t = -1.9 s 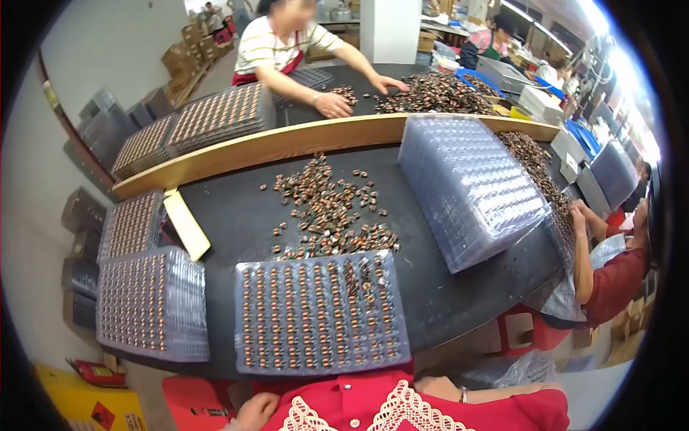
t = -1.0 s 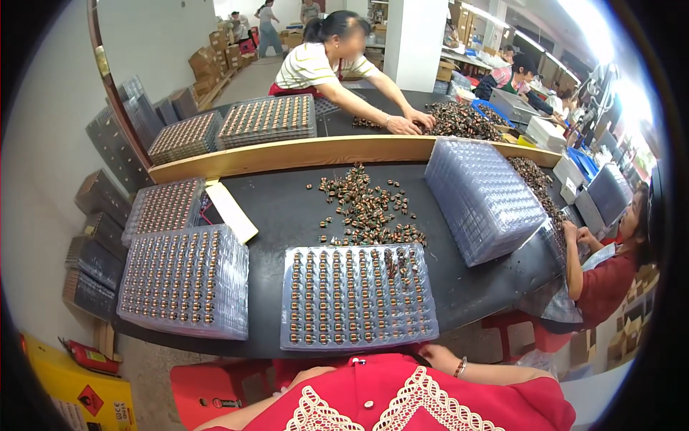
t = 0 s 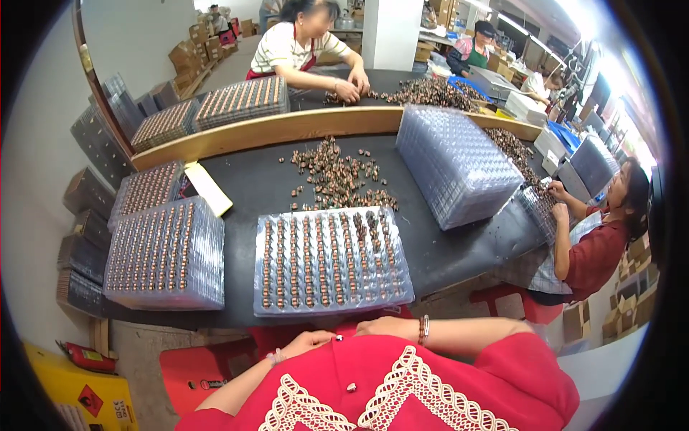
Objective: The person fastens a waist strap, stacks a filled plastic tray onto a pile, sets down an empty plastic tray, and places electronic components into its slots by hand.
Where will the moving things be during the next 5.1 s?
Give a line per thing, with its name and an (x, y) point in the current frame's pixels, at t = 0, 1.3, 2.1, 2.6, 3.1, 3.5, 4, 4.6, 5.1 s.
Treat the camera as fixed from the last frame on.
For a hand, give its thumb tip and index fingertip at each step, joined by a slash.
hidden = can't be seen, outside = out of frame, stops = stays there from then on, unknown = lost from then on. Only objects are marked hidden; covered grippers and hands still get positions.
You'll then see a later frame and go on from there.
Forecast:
left hand: (332, 343)/(340, 340) (289, 399)/(299, 400) (309, 351)/(317, 347) (351, 346)/(349, 329) (350, 346)/(351, 341) (367, 339)/(355, 337) (294, 393)/(292, 388) (306, 425)/(317, 420) (254, 425)/(251, 430)
right hand: (362, 351)/(355, 344) (355, 359)/(350, 349) (364, 331)/(354, 318) (369, 329)/(359, 314) (392, 351)/(386, 336) (400, 341)/(394, 325) (365, 327)/(350, 326) (311, 399)/(303, 394) unknown

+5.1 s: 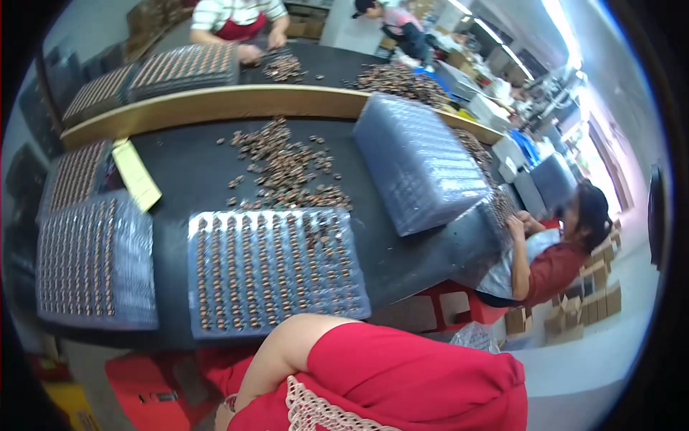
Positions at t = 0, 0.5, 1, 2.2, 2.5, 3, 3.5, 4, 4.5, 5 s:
left hand: outside outside outside outside outside outside outside (205, 426)/outside (238, 427)/outside (247, 415)/(245, 409)

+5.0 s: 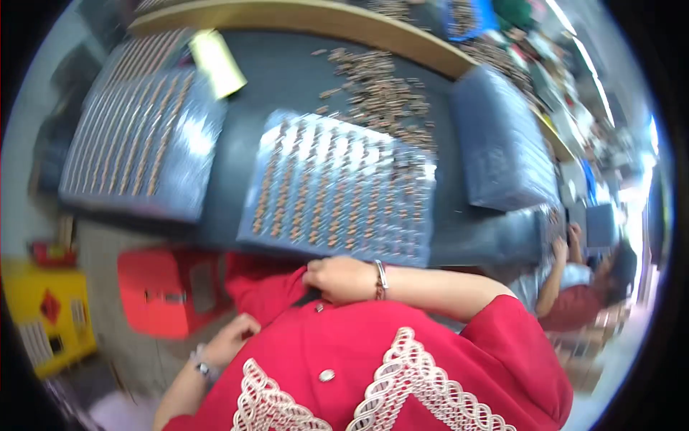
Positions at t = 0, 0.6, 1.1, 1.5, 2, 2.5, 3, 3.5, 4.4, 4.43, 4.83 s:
left hand: (258, 341)/(257, 334) (328, 69)/(329, 65) (372, 79)/(369, 64) (386, 108)/(388, 103) (392, 204)/(405, 198) (392, 223)/(398, 215) (392, 232)/(397, 227) (388, 223)/(397, 223) (381, 225)/(386, 218) (382, 227)/(385, 220) (376, 236)/(383, 229)
right hand: (317, 297)/(309, 288) (451, 136)/(442, 129) (380, 89)/(381, 74) (425, 144)/(423, 141) (424, 189)/(425, 176) (406, 185)/(406, 177) (408, 188)/(408, 177) (416, 236)/(420, 229) (403, 200)/(402, 189) (403, 200)/(403, 190) (415, 233)/(419, 227)

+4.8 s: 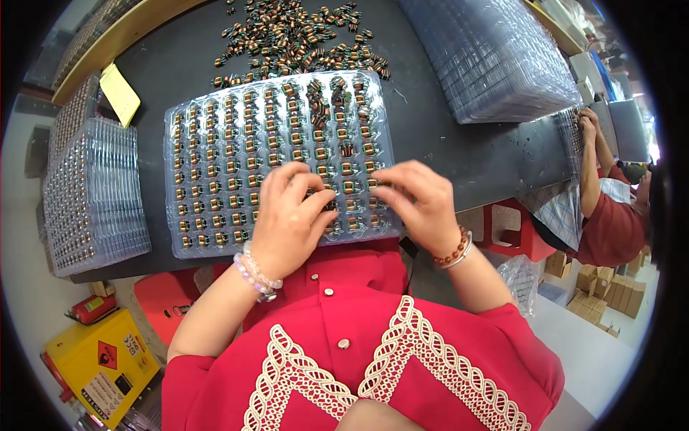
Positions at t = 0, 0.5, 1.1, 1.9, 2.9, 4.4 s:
left hand: (326, 209)/(329, 198) (330, 213)/(335, 202) (325, 219)/(331, 216) (309, 116)/(306, 109) (285, 188)/(290, 170) (286, 91)/(280, 83)
right hand: (378, 191)/(381, 181) (378, 196)/(387, 195) (370, 119)/(369, 112) (372, 183)/(362, 173) (363, 209)/(366, 205) (389, 200)/(385, 191)

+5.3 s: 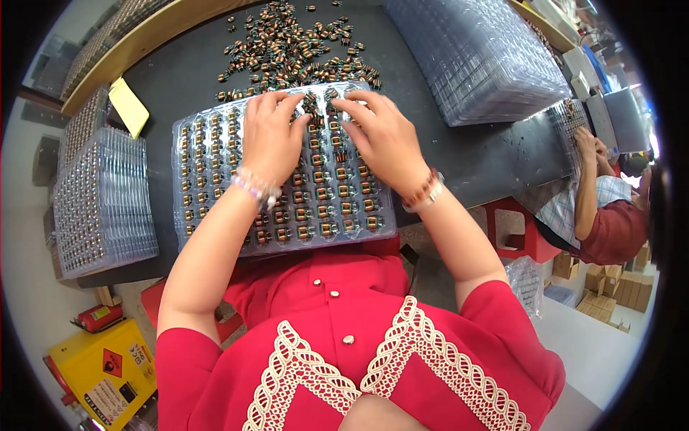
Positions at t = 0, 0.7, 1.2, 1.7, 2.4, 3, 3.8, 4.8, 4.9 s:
left hand: (304, 119)/(302, 108) (309, 110)/(309, 101) (319, 119)/(321, 102) (307, 104)/(308, 90) (327, 109)/(330, 96) (332, 127)/(339, 116) (281, 58)/(283, 51) (276, 97)/(285, 87) (268, 86)/(272, 75)
right hand: (346, 123)/(340, 108) (371, 234)/(359, 220) (357, 241)/(355, 236) (346, 166)/(339, 154) (361, 108)/(356, 93) (358, 101)/(353, 86) (340, 88)/(336, 78) (350, 112)/(348, 104) (352, 103)/(350, 94)

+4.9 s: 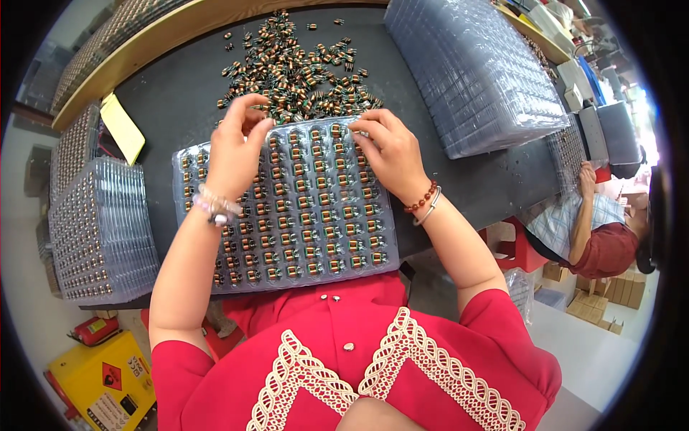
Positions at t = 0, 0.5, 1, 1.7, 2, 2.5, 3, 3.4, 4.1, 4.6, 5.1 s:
clear plastic tray filled with copper coils: (286, 205) (286, 205) (286, 205) (286, 205) (275, 204) (229, 211) (77, 258) (82, 244) (58, 257) stops
empty clear plastic tray: (495, 65) (495, 65) (495, 65) (495, 65) (495, 65) (495, 65) (495, 65) (495, 65) (495, 65) (498, 43) hidden
left hand: (268, 119)/(272, 106) (286, 116)/(285, 109) (262, 109)/(262, 100) (177, 211)/(171, 201) (192, 204)/(202, 211) (144, 208)/(164, 209) (41, 257)/(51, 253) (52, 252)/(61, 251) (60, 215)/(52, 194) (170, 186)/(168, 138) (137, 167)/(120, 115)
right hand: (355, 137)/(353, 128) (339, 134)/(339, 128) (352, 199)/(351, 193) (386, 194)/(387, 169) (382, 185)/(379, 184) (398, 171)/(379, 167) (105, 240)/(113, 211) (100, 247)/(117, 199) (333, 97)/(328, 69) (479, 72)/(482, 75) unknown

